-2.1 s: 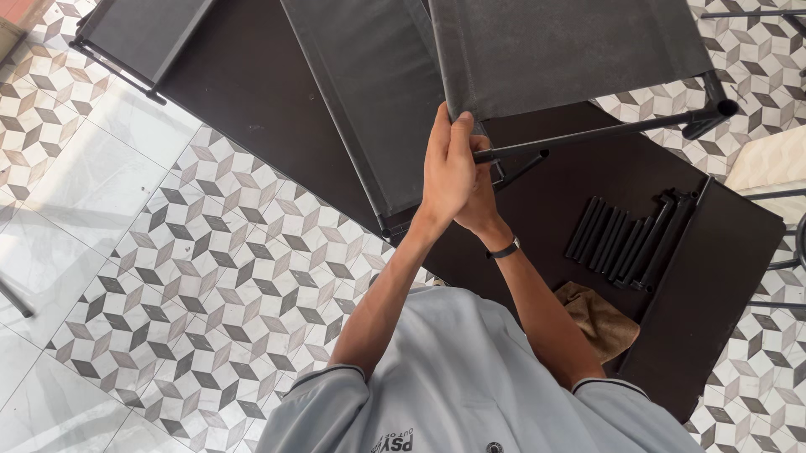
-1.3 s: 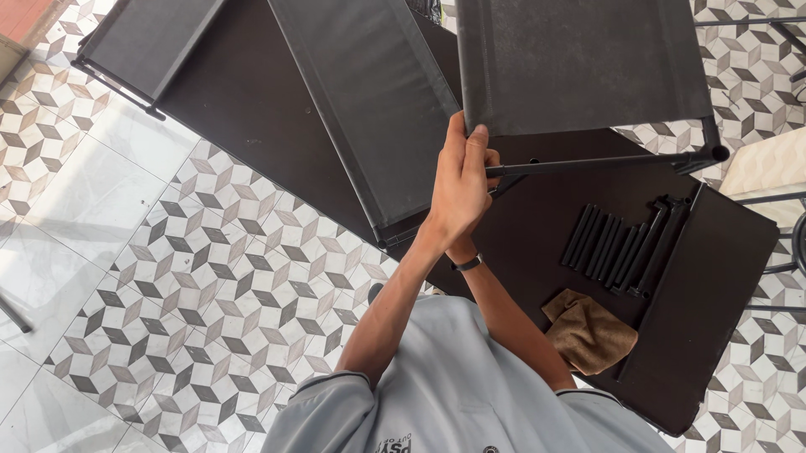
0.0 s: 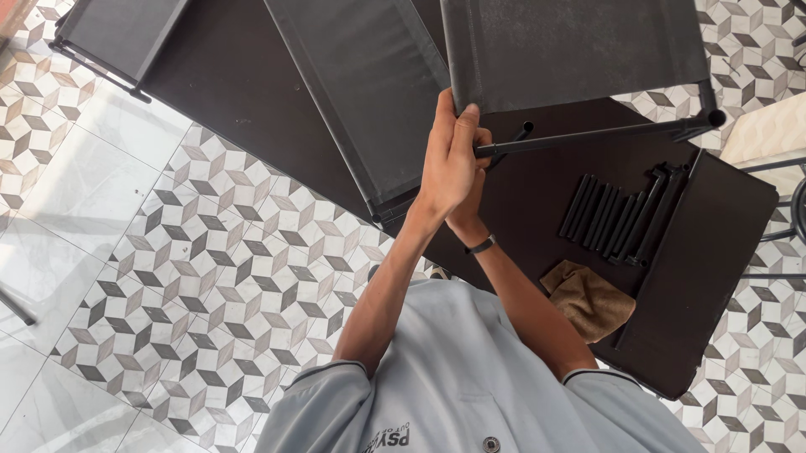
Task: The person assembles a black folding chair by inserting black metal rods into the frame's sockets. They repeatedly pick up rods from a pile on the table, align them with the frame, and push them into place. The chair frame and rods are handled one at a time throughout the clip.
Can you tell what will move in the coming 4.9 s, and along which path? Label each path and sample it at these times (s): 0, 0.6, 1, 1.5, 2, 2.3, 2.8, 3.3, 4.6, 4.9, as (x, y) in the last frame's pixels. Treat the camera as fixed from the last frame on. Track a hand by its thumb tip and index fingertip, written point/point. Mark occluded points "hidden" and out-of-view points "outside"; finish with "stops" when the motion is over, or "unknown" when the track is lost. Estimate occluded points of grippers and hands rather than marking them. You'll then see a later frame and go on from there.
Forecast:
black fabric shelf panel: (573, 57) (506, 83) (521, 110) (603, 117) (624, 128) (620, 123) (644, 117) (616, 119) (635, 154) (604, 169)
short black metal rod: hidden (468, 203) (506, 204) (570, 208) (587, 209) (590, 211) hidden hidden hidden hidden
left hand: (473, 105)/(481, 88) (430, 88)/(416, 45) (470, 110)/(460, 63) (534, 139)/(531, 110) (547, 171)/(541, 142) (545, 177)/(544, 149) (558, 182)/(561, 161) (546, 192)/(542, 185) (548, 153)/(550, 139) (512, 151)/(522, 128)
right hand: (431, 163)/(442, 161) (452, 203)/(464, 204) (499, 202)/(505, 198) (565, 204)/(576, 204) (577, 207)/(589, 206) (585, 203)/(591, 205) (642, 207)/(629, 187) (607, 208)/(606, 200) (667, 290)/(603, 242) (636, 310)/(608, 289)

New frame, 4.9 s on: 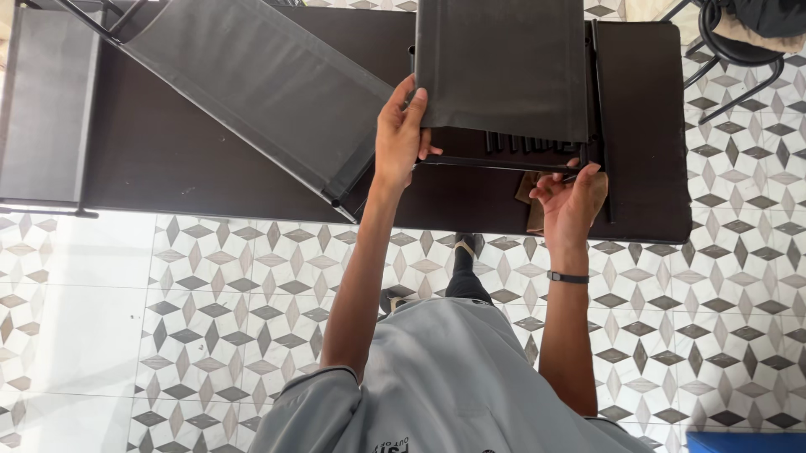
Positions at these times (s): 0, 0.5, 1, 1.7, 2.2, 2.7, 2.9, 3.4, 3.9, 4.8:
black fabric shelf panel: (501, 69) (396, 61) (212, 52) (50, 49) outside outside (21, 57) (79, 82) (101, 88) (67, 59)
left hand: (419, 91)/(422, 73) (288, 98)/(299, 75) (102, 114)/(126, 115) outside outside outside outside (19, 144)/(18, 130) (47, 156)/(37, 143) (138, 39)/(143, 24)
right hand: (594, 172)/(569, 170) (495, 133)/(469, 122) (313, 95)/(297, 85) (95, 83)/(90, 74) (11, 71)/(14, 63) (22, 89)/(38, 94) (57, 116)/(65, 115) (116, 152)/(122, 153) (130, 164)/(146, 164) (153, 57)/(162, 48)

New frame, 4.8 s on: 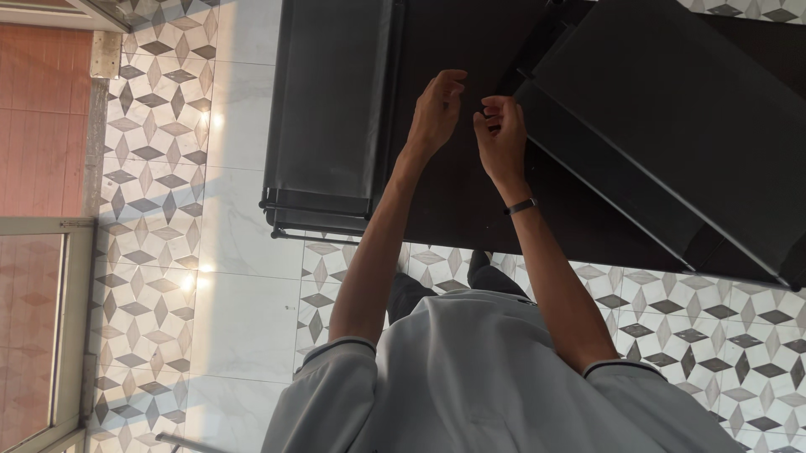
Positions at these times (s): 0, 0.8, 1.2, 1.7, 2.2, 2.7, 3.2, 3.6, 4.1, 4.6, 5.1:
black tiered frame with fabric panels: (680, 132) (680, 132) (680, 132) (698, 106) (690, 115) (701, 119) (705, 115) (706, 115) (702, 122) (705, 119) (703, 112)
short black metal rod: hidden (596, 3) (600, 62) (682, 25) (673, 40) (649, 53) (651, 50) (657, 43) (663, 37) (725, 9) (768, 7)
left hand: (456, 93)/(460, 74) (500, 62)/(496, 55) (506, 128)/(494, 102) (508, 116)/(497, 109) (507, 126)/(503, 135) (514, 130)/(505, 133) (515, 131)/(508, 138) (515, 131)/(508, 138) (511, 132)/(505, 141) (510, 126)/(505, 128) (505, 101)/(504, 126)
right hand: (475, 116)/(483, 104) (513, 101)/(519, 87) (526, 130)/(532, 107) (489, 99)/(505, 99) (487, 100)/(514, 127) (491, 115)/(515, 135) (495, 107)/(518, 130) (492, 114)/(520, 131) (492, 114)/(520, 129) (497, 108)/(528, 124) (525, 78)/(563, 91)

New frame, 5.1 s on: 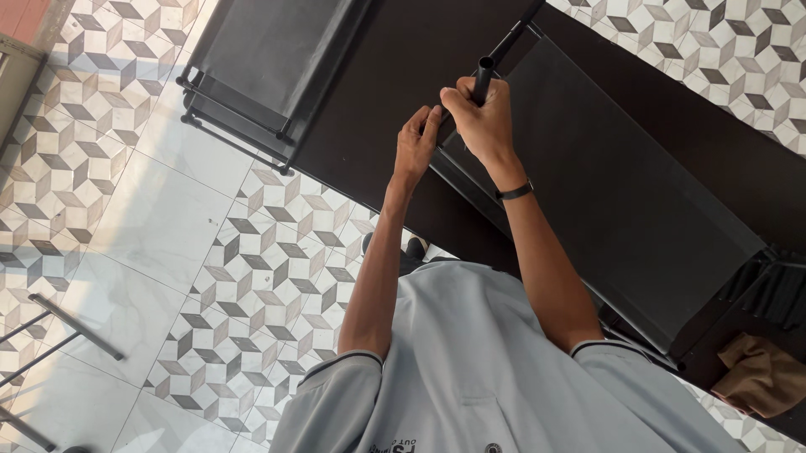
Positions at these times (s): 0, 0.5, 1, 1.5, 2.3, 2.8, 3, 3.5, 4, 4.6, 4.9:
black tiered frame with fabric panels: (611, 195) (562, 173) (551, 155) (569, 175) stops
short black metal rod: (480, 91) (504, 156) (495, 159) (553, 168) (722, 255) outside outside (781, 258) (798, 262) (805, 266) (805, 266)
bunch of black metal rods: (768, 289) (768, 289) (768, 289) (768, 289) (768, 289) (768, 289) (768, 289) (768, 289) outside outside outside
left hand: (437, 108)/(432, 133) (385, 99)/(390, 124) (371, 105)/(381, 121) (470, 158)/(458, 144) (683, 266)/(675, 241) (803, 276)/(803, 247) outside (719, 259)/(712, 234) (725, 264)/(719, 240) (722, 273)/(718, 240) (728, 273)/(726, 240)
right hand: (445, 90)/(474, 119) (489, 150)/(496, 141) (486, 149)/(494, 136) (544, 152)/(544, 150) (710, 229)/(689, 230) outside outside (753, 252)/(759, 250) (759, 255)/(773, 252) outside outside

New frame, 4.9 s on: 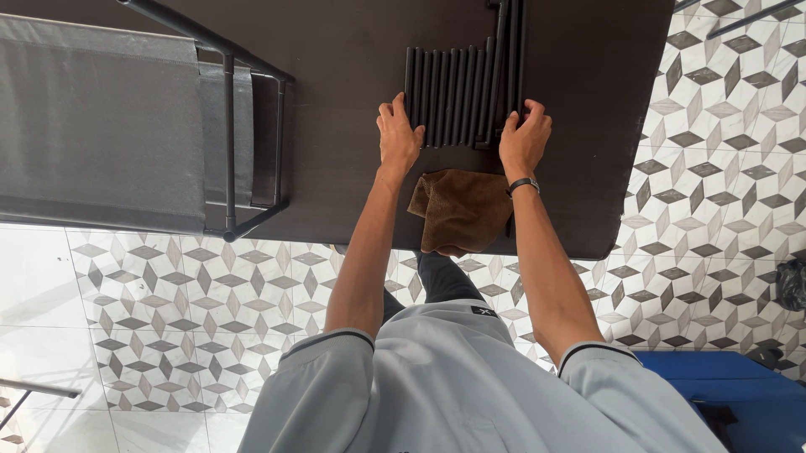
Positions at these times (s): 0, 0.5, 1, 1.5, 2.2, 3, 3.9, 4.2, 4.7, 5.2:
black tiered frame with fabric panels: (107, 126) (107, 126) (107, 126) (107, 126) (107, 126) (30, 63) (5, 59) outside outside outside
short black metal rod: (179, 23) (179, 23) (179, 23) (179, 23) outside outside outside outside outside outside
bunch of black metal rods: (458, 97) (447, 80) stops
left hand: (419, 131)/(399, 95) (410, 126)/(400, 96) (345, 105)/(327, 67) (211, 66)/(195, 37) (311, 39)/outside (294, 42)/(290, 26) (290, 52)/(285, 41) (292, 49)/(285, 34) (289, 47)/(283, 32) (292, 40)/(278, 40)
right hand: (512, 113)/(528, 104) (443, 107)/(451, 96) (319, 80)/(320, 71) (171, 41)/(173, 35) outside outside/(261, 16) outside/(267, 34) outside/(261, 33) outside/(260, 24) outside

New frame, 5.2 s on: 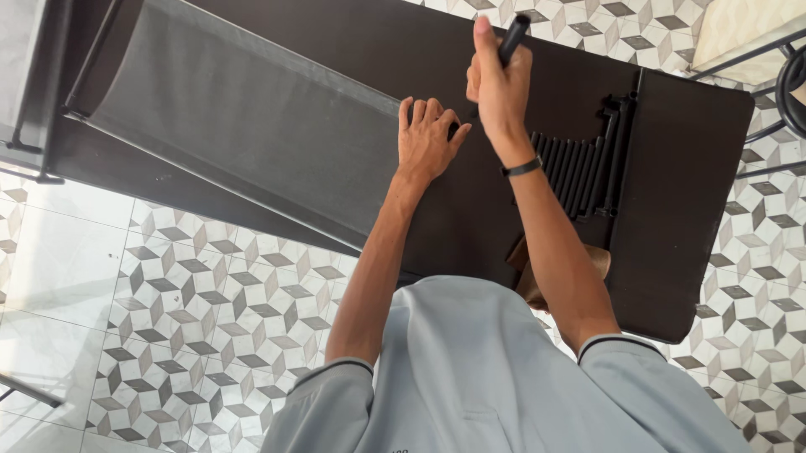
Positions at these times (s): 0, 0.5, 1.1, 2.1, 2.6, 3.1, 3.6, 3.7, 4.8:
black tiered frame with fabric panels: (252, 116) (350, 209) stops
short black metal rod: (504, 53) (515, 136) (519, 185) (544, 210) (546, 211) (550, 208) (549, 207) (547, 206) hidden
bunch of black metal rods: (572, 176) (572, 176) (572, 176) (600, 223) (603, 221) (602, 218) (593, 216) (590, 215) (620, 173)
left hand: (469, 131)/(454, 129) (490, 156)/(485, 133) (506, 211)/(503, 196) (537, 244)/(523, 209) (537, 265)/(528, 207) (541, 257)/(530, 206) (544, 255)/(527, 204) (542, 255)/(526, 205) (522, 152)/(556, 120)
right hand: (486, 34)/(495, 87) (503, 137)/(500, 134) (513, 187)/(521, 182) (565, 193)/(566, 179) (576, 185)/(568, 177) (580, 178)/(565, 167) (608, 181)/(596, 167) (610, 182)/(598, 167) (542, 111)/(543, 102)

